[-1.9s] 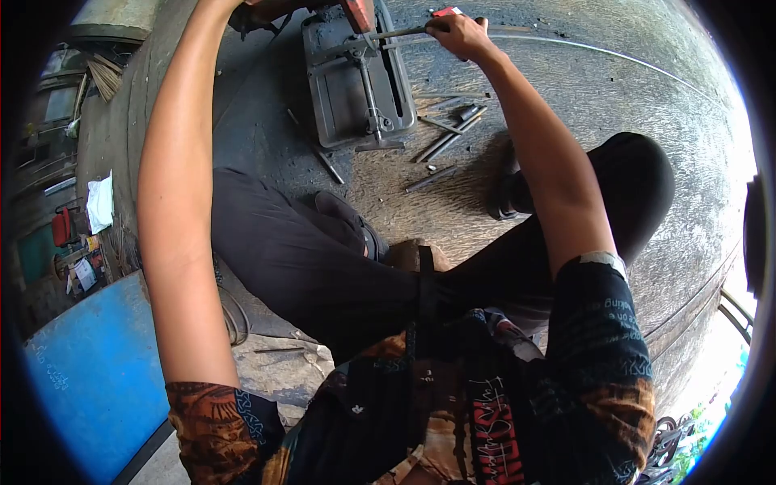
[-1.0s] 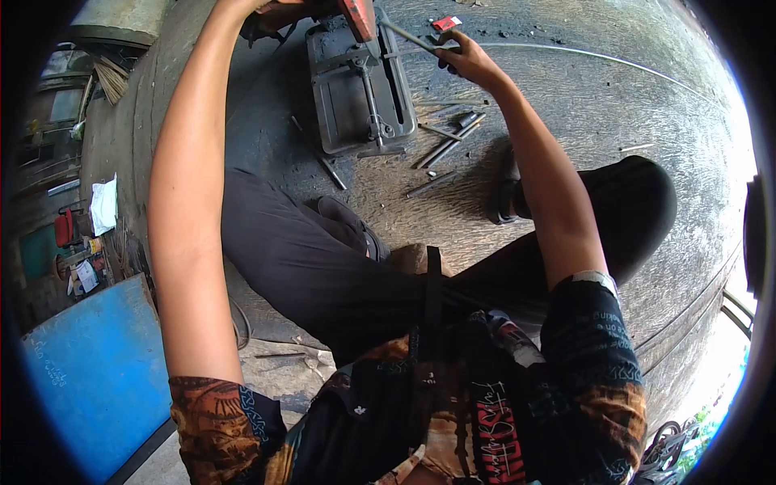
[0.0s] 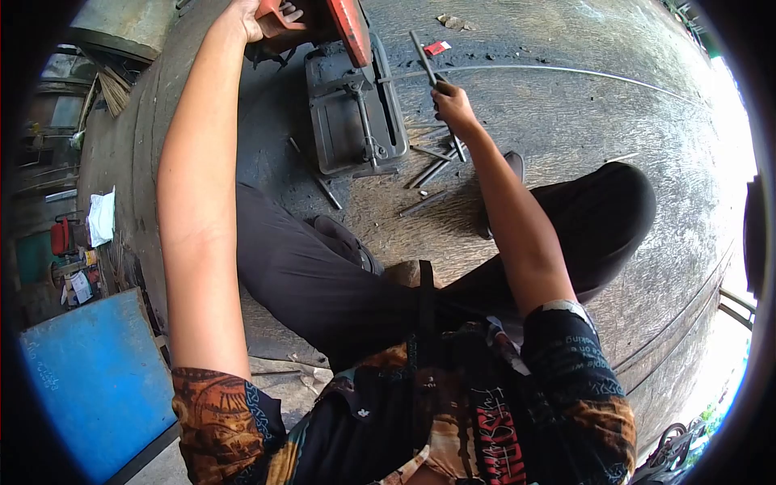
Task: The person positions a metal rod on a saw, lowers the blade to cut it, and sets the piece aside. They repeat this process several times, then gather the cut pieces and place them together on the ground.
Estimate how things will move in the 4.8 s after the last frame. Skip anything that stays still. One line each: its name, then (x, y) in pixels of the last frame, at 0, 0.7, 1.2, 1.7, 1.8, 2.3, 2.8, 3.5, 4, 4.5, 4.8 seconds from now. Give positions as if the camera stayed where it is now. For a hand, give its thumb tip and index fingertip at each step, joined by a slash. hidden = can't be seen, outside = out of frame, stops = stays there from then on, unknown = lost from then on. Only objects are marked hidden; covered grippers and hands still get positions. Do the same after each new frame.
medium-length metal rod: (440, 95) (436, 108) (424, 126) (415, 125) (417, 125) (418, 125) (421, 121) (424, 119) (425, 120) (416, 121) (417, 120)
right hand: (429, 92)/(429, 94) (420, 97)/(421, 94) (410, 113)/(409, 120) (400, 110)/(403, 119) (402, 110)/(405, 117) (405, 112)/(405, 117) (412, 115)/(408, 109) (419, 115)/(407, 101) (407, 107)/(407, 104) (399, 116)/(398, 107) (407, 110)/(401, 107)

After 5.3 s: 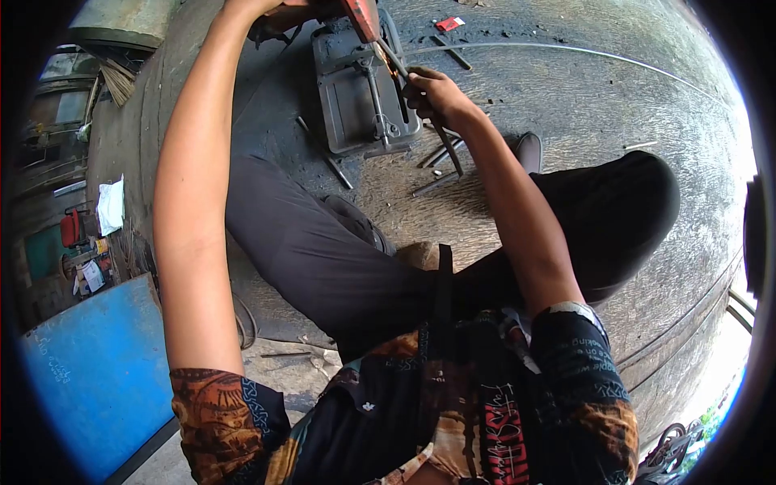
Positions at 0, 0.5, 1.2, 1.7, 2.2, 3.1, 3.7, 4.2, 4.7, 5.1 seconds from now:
red chop saw: (344, 44) (346, 44) (344, 44) (345, 44) (345, 45) hidden hidden (347, 43) (346, 35) (344, 27)
medium-length metal rod: (426, 103) (428, 106) (419, 117) (415, 112) (418, 120) hidden hidden (455, 54) (510, 12) outside
right hand: (408, 77)/(397, 80) (405, 79)/(396, 84) (401, 87)/(393, 94) (397, 82)/(394, 87) (395, 89)/(392, 88) unknown

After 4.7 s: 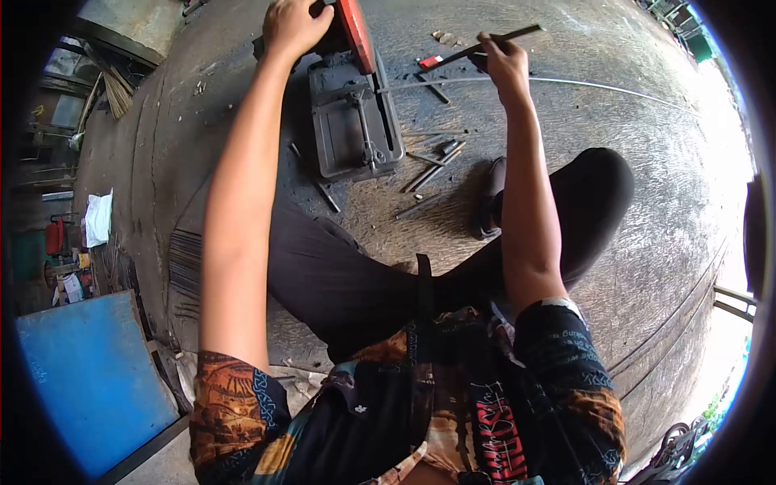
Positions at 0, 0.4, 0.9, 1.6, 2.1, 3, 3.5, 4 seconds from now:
medium-length metal rod: (481, 47) (481, 15) (363, 41) (237, 89) (162, 161) (158, 258) (176, 257) (183, 261)
left hand: (329, 7)/outside (373, 26)/(366, 18) (327, 38)/(339, 35) (210, 95)/(219, 79) (149, 162)/(158, 150) (150, 264)/(137, 262) (180, 275)/(169, 274) (189, 276)/(181, 278)
right hand: (480, 38)/(482, 43) (523, 28)/(505, 25) (433, 32)/(416, 33) (313, 41)/(292, 46) (199, 125)/(199, 113) (170, 256)/(169, 248) (178, 257)/(179, 249) (188, 258)/(189, 250)

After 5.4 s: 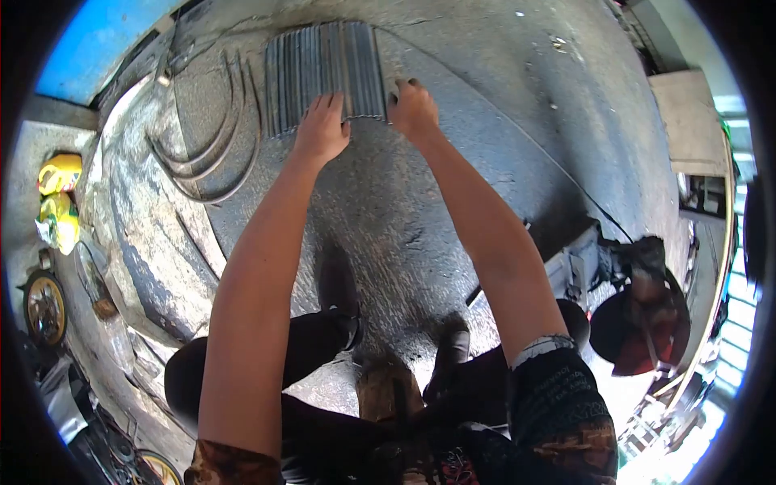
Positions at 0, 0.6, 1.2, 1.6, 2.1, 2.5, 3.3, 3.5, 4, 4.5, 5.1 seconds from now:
long thin metal rod: (589, 475) (589, 475) (589, 475) (589, 475) (589, 475) (589, 475) (589, 475) (589, 475) (589, 475) (589, 475) (604, 410)
left hand: (346, 122)/(338, 92) (547, 224)/(606, 177) (655, 369)/(706, 374) (657, 371)/(696, 372) (647, 377)/(673, 388) (663, 360)/(690, 368) (660, 366)/(690, 374) (638, 365)/(666, 379) (577, 371)/(607, 368) (566, 357)/(589, 352) (564, 345)/(584, 340)
right hand: (394, 102)/(400, 89) (588, 239)/(623, 207) (657, 351)/(694, 346) (665, 367)/(693, 364) (650, 360)/(677, 359) (659, 337)/(682, 337) (666, 357)/(689, 354) (658, 357)/(683, 360) (584, 358)/(578, 351) (575, 345)/(570, 341) (569, 334)/(562, 331)

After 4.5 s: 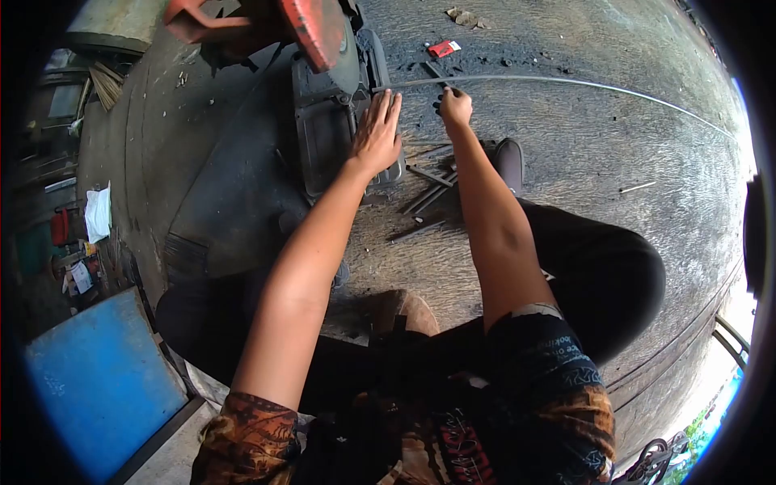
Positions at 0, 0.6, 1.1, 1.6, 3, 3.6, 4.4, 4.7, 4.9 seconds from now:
long thin metal rod: (570, 81) (549, 80) (545, 78) (539, 80) (517, 80) (519, 82) (515, 73) stops
left hand: (398, 133)/(396, 94) (414, 117)/(413, 83) unknown
right hand: (445, 87)/(445, 90) (464, 78)/(463, 85) (465, 73)/(466, 82) (454, 78)/(451, 85) (431, 74)/(425, 82) (442, 76)/(440, 81) (412, 114)/(411, 120) (409, 155)/(412, 156) (397, 183)/(399, 189)

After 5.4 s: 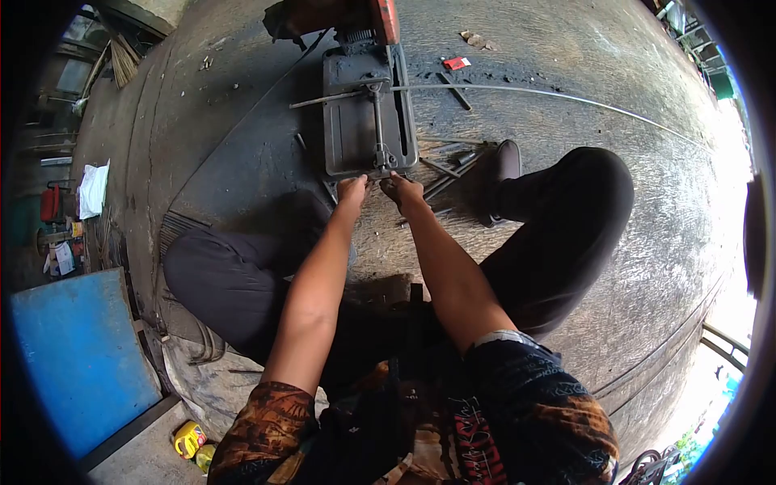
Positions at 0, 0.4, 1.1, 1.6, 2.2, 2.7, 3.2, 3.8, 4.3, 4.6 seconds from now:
short metal rod: (315, 167) (315, 167) (319, 175) (299, 157) (331, 127) (345, 95) stops
left hand: (364, 173)/(366, 177) (346, 173)/(341, 176) (330, 187)/(324, 190) (292, 170)/(283, 179) (314, 133)/(305, 128) (322, 124)/(308, 109) (330, 127)/(314, 111) (327, 130)/(310, 117) (326, 129)/(308, 120) (322, 132)/(304, 123)
right hand: (391, 172)/(391, 177) (397, 155)/(412, 150) (373, 150)/(376, 142) (347, 147)/(346, 138) (340, 128)/(336, 124) (360, 91)/(350, 83) (358, 91)/(352, 79) (321, 95)/(316, 91) (316, 100)/(319, 93) (311, 100)/(312, 94)

